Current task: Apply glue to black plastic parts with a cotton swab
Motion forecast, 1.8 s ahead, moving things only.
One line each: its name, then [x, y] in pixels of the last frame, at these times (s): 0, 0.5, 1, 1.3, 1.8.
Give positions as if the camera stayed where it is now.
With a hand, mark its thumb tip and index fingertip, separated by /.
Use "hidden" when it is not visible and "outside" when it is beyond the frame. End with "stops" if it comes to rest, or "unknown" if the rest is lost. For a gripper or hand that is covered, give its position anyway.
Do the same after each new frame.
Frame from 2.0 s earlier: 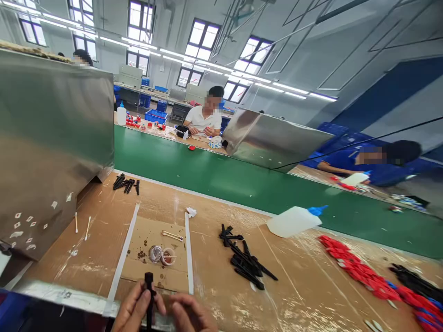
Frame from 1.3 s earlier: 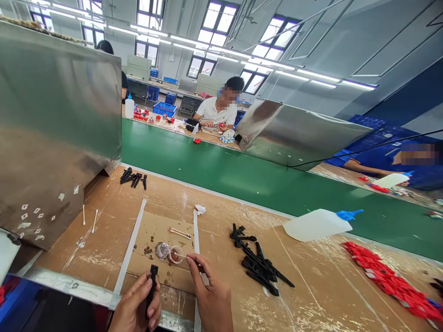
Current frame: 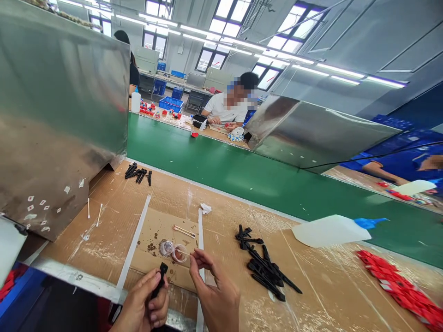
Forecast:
wooden cotton swab: [186, 254] [189, 261] [180, 273] [177, 273] [175, 275]
right hand: [192, 261]/[195, 251] [197, 272]/[204, 262] [187, 289]/[195, 277] [184, 286]/[190, 275] [184, 286]/[189, 275]

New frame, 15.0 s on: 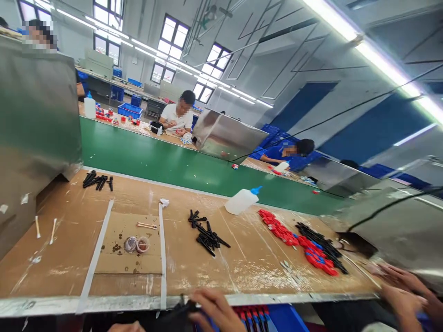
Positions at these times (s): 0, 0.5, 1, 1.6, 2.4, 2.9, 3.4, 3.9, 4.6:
wooden cotton swab: hidden [148, 247] [146, 245] [147, 242] [151, 244] [147, 255] [139, 260] stops
black plastic part: [179, 312] [113, 291] [122, 276] [126, 273] [125, 276] stops
right hand: [193, 312]/[189, 297] [154, 250]/[153, 244] [151, 247]/[149, 246] [150, 245]/[149, 243] [156, 245]/[159, 243] [154, 258]/[158, 254] [145, 263]/[146, 258] stops

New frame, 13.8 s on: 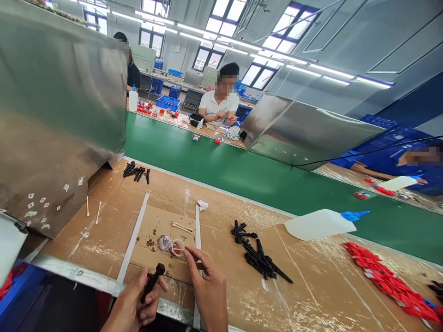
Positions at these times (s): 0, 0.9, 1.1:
wooden cotton swab: [180, 248] [188, 252] [186, 261]
left hand: [146, 264]/[163, 288] [155, 268]/[161, 283] [157, 267]/[161, 281]
right hand: [186, 253]/[184, 248] [196, 257]/[195, 255] [194, 270]/[194, 267]

